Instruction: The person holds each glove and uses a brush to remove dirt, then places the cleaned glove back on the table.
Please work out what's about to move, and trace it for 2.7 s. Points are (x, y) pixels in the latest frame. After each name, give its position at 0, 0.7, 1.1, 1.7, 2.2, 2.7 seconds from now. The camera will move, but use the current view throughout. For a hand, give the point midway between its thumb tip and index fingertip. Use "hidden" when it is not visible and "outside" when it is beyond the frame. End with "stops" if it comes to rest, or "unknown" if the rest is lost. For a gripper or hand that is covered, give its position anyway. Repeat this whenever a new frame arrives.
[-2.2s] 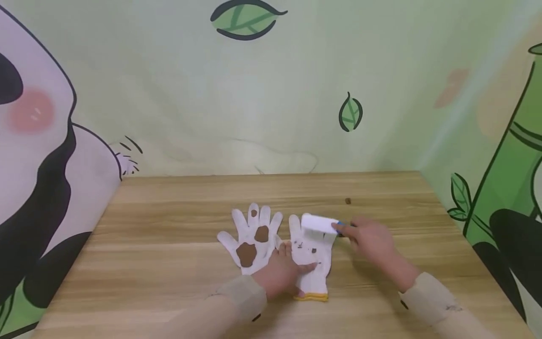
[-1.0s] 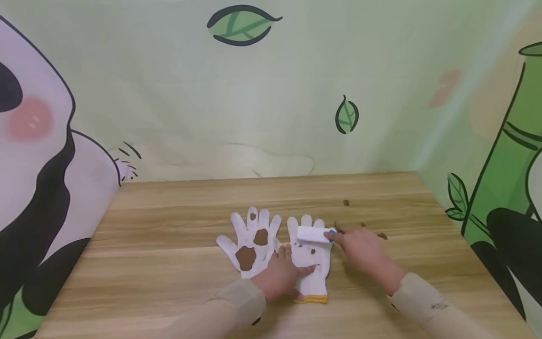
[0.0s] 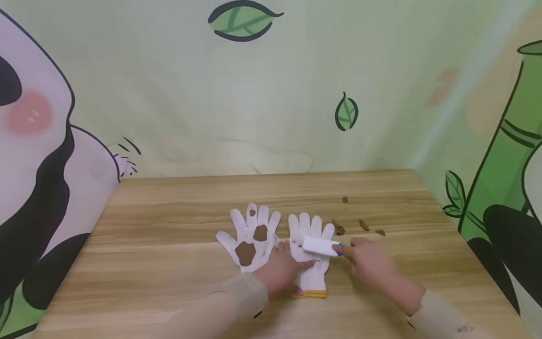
white brush with blue handle: (325, 248) (338, 238) (346, 246) (337, 246) (351, 256) (329, 249)
left hand: (303, 271) (304, 268) (304, 269) (305, 269) (301, 234) (305, 228)
right hand: (330, 245) (340, 242) (349, 249) (342, 249) (354, 255) (337, 252)

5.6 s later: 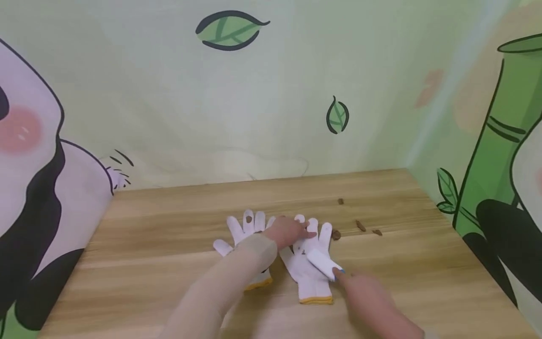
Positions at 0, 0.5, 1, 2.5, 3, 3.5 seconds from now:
white brush with blue handle: (328, 266) (324, 251) (357, 269) hidden (333, 243) (330, 236)
left hand: (299, 230) (300, 230) (299, 228) (315, 285) stops
right hand: (330, 271) (330, 259) (358, 270) unknown

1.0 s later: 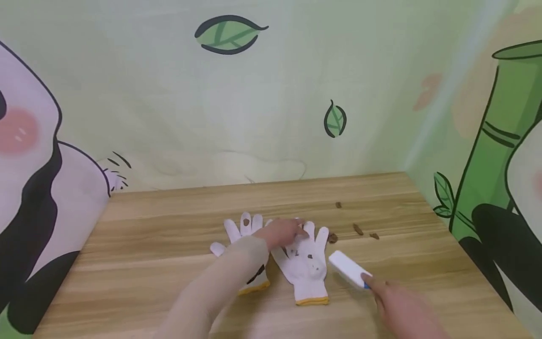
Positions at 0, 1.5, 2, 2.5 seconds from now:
white brush with blue handle: (354, 272) hidden (330, 246) (327, 239)
left hand: (297, 231) (312, 289) stops

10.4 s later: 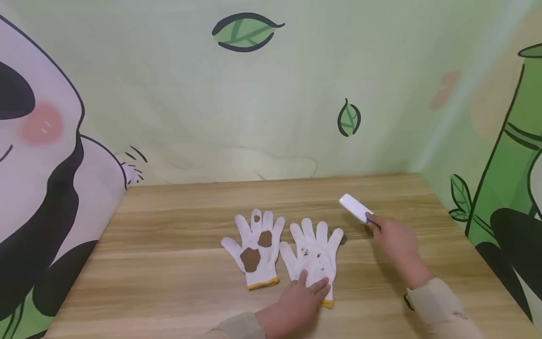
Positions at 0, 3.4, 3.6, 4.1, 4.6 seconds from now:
white brush with blue handle: (360, 212) (325, 245) (341, 218) (351, 228) (374, 224)
white work glove with yellow cuff: (313, 262) (313, 262) (313, 262) (314, 261) (313, 246)
left hand: (315, 285) (306, 278) (308, 281) (306, 284) (300, 249)
right hand: (353, 219) (329, 239) (338, 227) (352, 232) (372, 229)

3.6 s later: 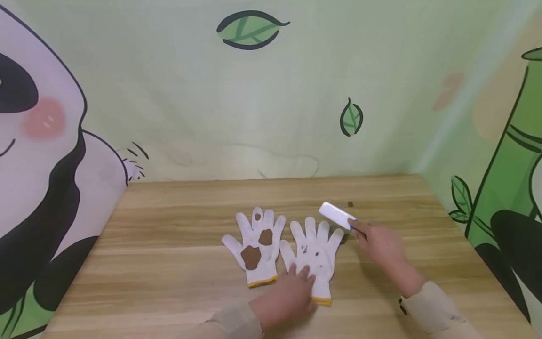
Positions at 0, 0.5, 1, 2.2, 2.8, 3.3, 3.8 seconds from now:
white brush with blue handle: (342, 218) (352, 228) (375, 224) (351, 226) (337, 236) (364, 222) (360, 229)
white work glove with yellow cuff: (314, 260) (315, 260) (314, 245) (299, 212) (301, 215) (317, 217) (314, 264)
left hand: (308, 279) (306, 283) (301, 248) (287, 195) (291, 192) (297, 212) unknown
right hand: (339, 227) (353, 232) (372, 229) (347, 231) (338, 236) (361, 225) (358, 232)

